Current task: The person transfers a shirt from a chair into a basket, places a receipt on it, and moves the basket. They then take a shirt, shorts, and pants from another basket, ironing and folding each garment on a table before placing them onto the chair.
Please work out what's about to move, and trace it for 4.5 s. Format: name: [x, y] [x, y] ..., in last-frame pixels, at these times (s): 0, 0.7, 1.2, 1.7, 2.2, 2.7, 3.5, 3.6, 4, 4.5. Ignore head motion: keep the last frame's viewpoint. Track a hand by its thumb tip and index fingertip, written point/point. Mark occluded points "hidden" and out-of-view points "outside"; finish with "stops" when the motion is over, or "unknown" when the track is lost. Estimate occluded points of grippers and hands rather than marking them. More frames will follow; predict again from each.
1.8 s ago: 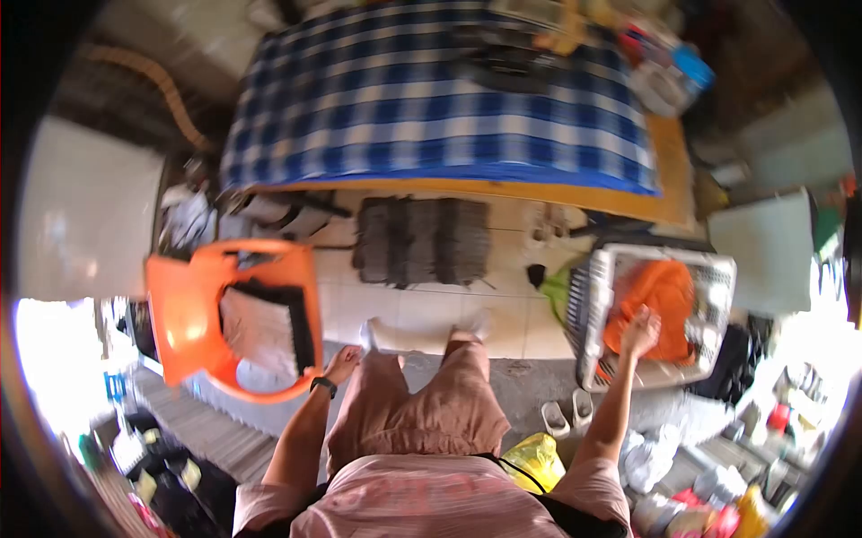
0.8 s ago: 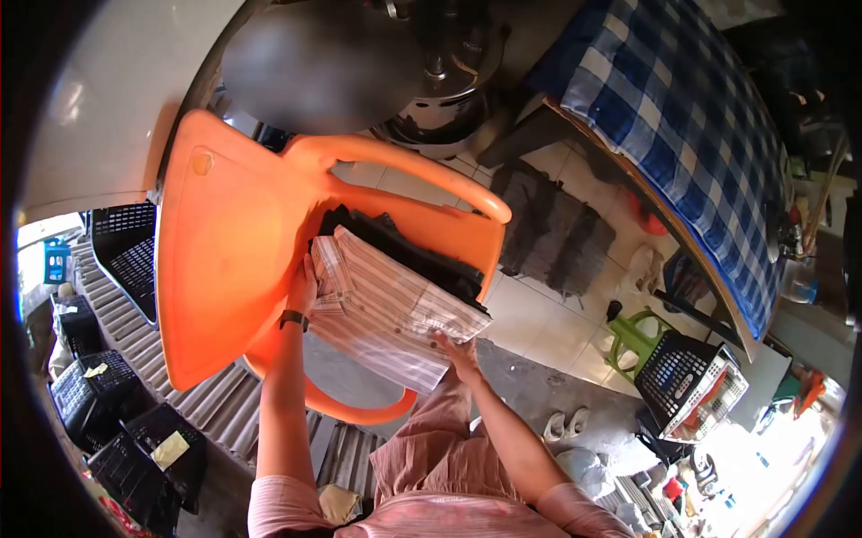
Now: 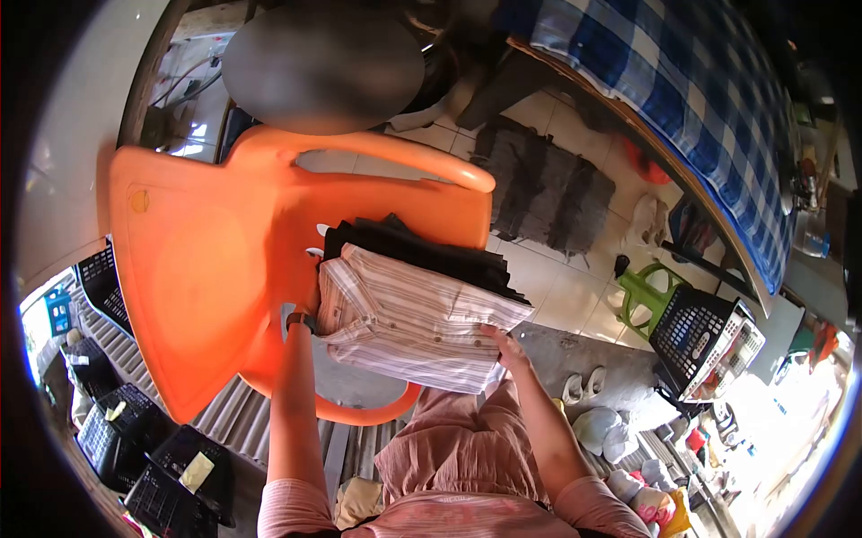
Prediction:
stack of folded clothes topped by striped shirt: [415, 315] [447, 339] [630, 453] [733, 455] [753, 391] [734, 368] [735, 370] [734, 370] [732, 362] [732, 362]
white paper receipt: hidden hidden hidden hidden hidden [748, 374] [746, 376] [748, 381] [742, 385] [735, 392]
left hand: [306, 263]/[319, 263] [307, 286]/[322, 284] [520, 362]/[517, 341] [729, 399]/[721, 384] [740, 356]/[733, 353] [710, 335]/[697, 328] [725, 378]/[736, 363] [725, 379]/[737, 365] [733, 393]/[747, 382] [731, 404]/[742, 396]
right hand: [483, 327]/[480, 319] [491, 335]/[474, 328] [632, 439]/[619, 426] [731, 444]/[725, 439] [758, 387]/[753, 383] [744, 367]/[749, 361] [747, 375]/[741, 370] [747, 376]/[745, 372] [743, 387]/[744, 388] [741, 385]/[749, 384]

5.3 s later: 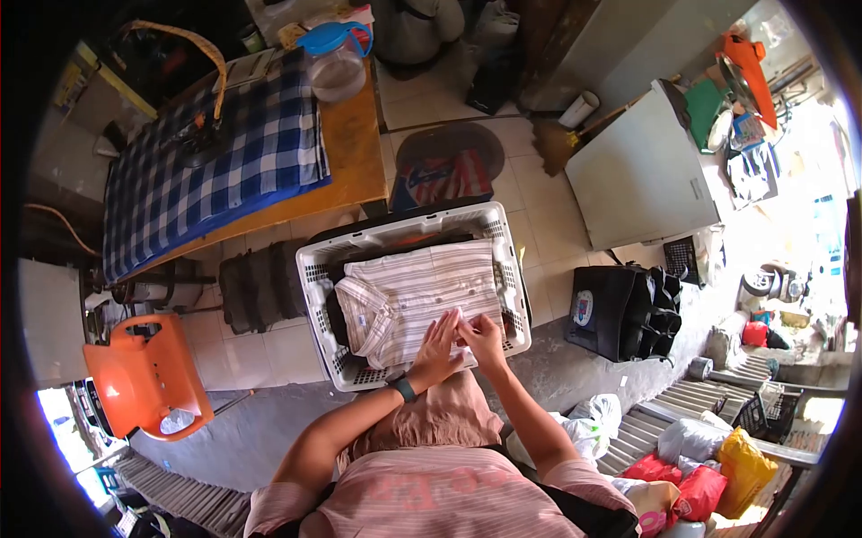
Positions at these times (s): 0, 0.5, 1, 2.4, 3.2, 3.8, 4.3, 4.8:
white paper receipt: [461, 336] [430, 350] [431, 356] [418, 299] [424, 315] [423, 313] stops
left hand: [467, 349]/[460, 311] [423, 316]/[432, 311] [412, 324]/[420, 314] [407, 297]/[401, 292] [403, 307]/[417, 277] stops
right hand: [459, 319]/[464, 325] [452, 315]/[460, 297] [443, 295]/[444, 298] [424, 258]/[430, 257] [429, 260]/[434, 259] [431, 273]/[428, 272] [435, 266]/[439, 251] [440, 266]/[452, 261]

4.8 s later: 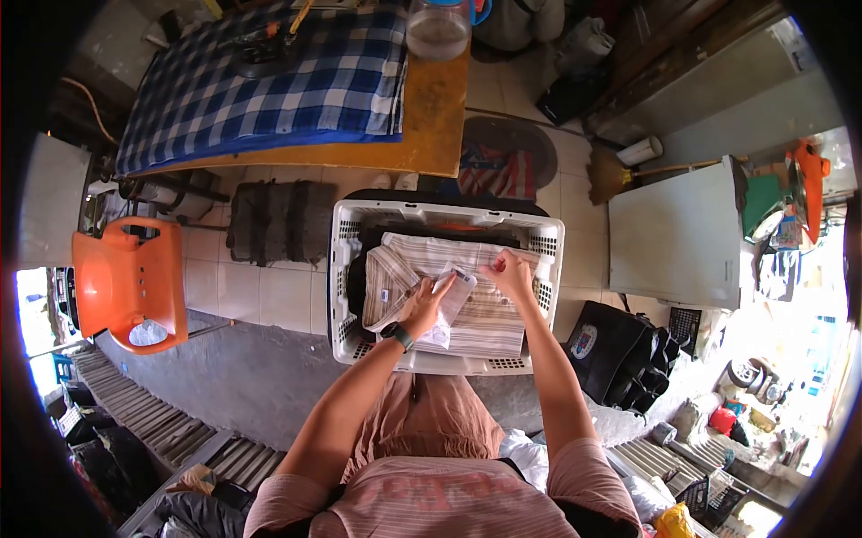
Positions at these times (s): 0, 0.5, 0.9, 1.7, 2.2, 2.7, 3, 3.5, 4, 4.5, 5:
white laundry basket: [447, 285] [447, 285] [445, 285] [465, 313] [642, 289] [673, 269] [656, 226] [598, 112] [546, 78] [510, 91] [514, 102]
white paper receipt: [451, 301] [448, 302] [504, 94] stops
left hand: [435, 301]/[454, 271] [441, 327]/[440, 305] [359, 298]/[338, 284] [322, 298]/[307, 311] [577, 257]/[556, 262] [644, 217]/[632, 217] [610, 165]/[599, 166] [544, 73]/[527, 69] [532, 57]/[522, 45] [472, 137]/[461, 134] [520, 175]/[510, 177]
right hand: [484, 266]/[498, 265] [516, 269]/[524, 265] [540, 303]/[546, 301] [572, 358]/[575, 338] [686, 346]/[692, 325] [688, 338]/[685, 322] [680, 292]/[675, 286] [634, 174]/[632, 174] [571, 121]/[568, 123] [514, 130]/[511, 132] [551, 161]/[544, 161]

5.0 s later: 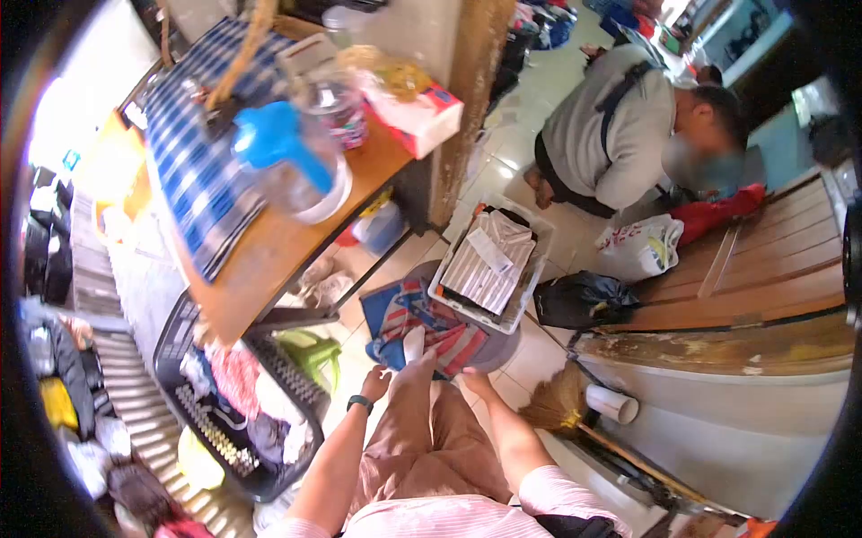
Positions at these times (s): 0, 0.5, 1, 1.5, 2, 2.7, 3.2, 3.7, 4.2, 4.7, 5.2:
white T-shirt: hidden hidden hidden hidden hidden [216, 348] [216, 348] [217, 356] [125, 365] [55, 237] [88, 117]
pink patterned garment: [236, 377] [236, 377] [236, 377] [236, 377] [236, 377] [236, 369] [232, 409] stops
gray-purple garment: [232, 457] [232, 457] [232, 457] [242, 450] [232, 448] [252, 455] [252, 455] [252, 455] hidden hidden hidden
left hand: [390, 370]/[384, 363] [332, 479]/[331, 468] [243, 523]/[244, 517] [226, 503]/[229, 500] [218, 504]/[223, 505] [143, 362]/[146, 360] [141, 339]/[145, 337] [142, 328]/[146, 324] [136, 291]/[140, 288] [83, 260]/[89, 228] [97, 90]/[105, 81]
right hand: [460, 371]/[459, 364] [418, 433]/[418, 426] [271, 461]/[270, 450] [247, 429]/[259, 423] [249, 433]/[257, 429] [231, 379]/[242, 375] [223, 420]/[232, 422] [228, 368]/[240, 372] [147, 393]/[155, 388] [43, 242]/[49, 224] [97, 103]/[107, 75]

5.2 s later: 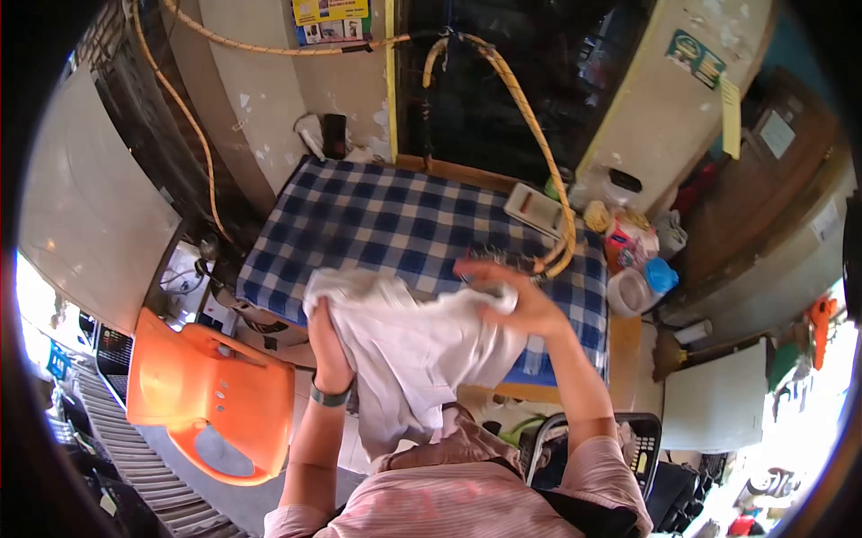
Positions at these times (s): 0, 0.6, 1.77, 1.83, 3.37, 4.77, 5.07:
white T-shirt: [408, 350] [394, 233] [345, 227] [339, 240] [402, 261] [400, 239] [395, 239]
left hand: [322, 294]/[342, 274] [392, 312]/[388, 293] [324, 281]/[336, 273] [309, 296]/[325, 289] [312, 246]/[323, 217] [374, 294]/[371, 286] [365, 275]/[367, 267]
right hand: [480, 315]/[465, 263] [499, 263]/[500, 237] [375, 247]/[378, 237] [375, 222]/[377, 214] [526, 229]/[509, 213] [411, 310]/[408, 294] [424, 301]/[431, 301]

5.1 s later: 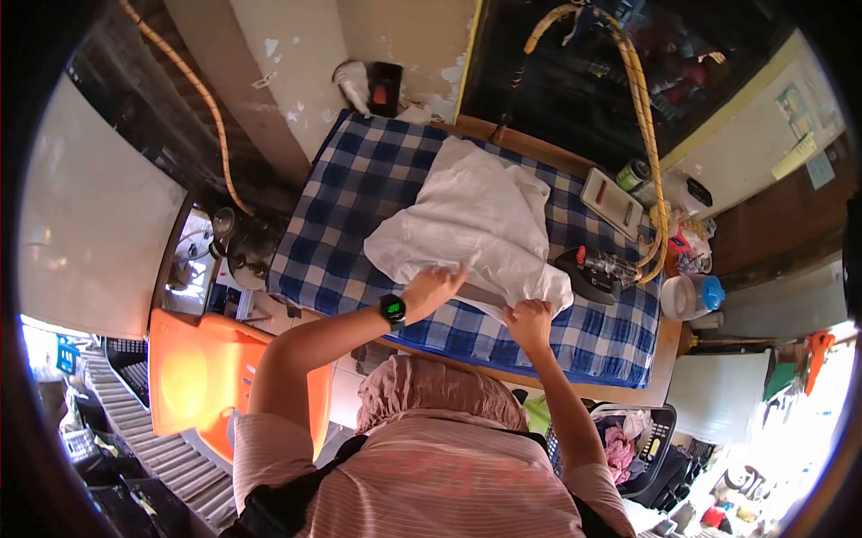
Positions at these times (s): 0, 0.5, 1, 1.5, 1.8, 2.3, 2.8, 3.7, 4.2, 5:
white T-shirt: [471, 229] [502, 223] [587, 226] [437, 245] [437, 245] [436, 235] [499, 124] [449, 258] [444, 252] [444, 252]
black steam iron: [591, 274] [591, 274] [591, 274] [591, 274] [591, 274] [591, 274] [591, 274] [591, 274] [589, 267] [507, 320]
left hand: [445, 280]/[447, 270] [498, 229]/[508, 215] [538, 126]/[555, 112] [327, 184]/[330, 178] [329, 257]/[332, 271] [314, 220]/[334, 219] [305, 45]/[316, 41] [358, 286]/[344, 280] [494, 344]/[505, 313] [348, 265]/[334, 264]
right hand: [508, 308]/[516, 308] [575, 309]/[574, 308] [661, 300]/[667, 292] [454, 354]/[449, 330] [527, 307]/[533, 319] [581, 300]/[577, 298] [696, 182]/[688, 170] [544, 324]/[554, 317] [595, 262]/[598, 245] [508, 314]/[512, 289]

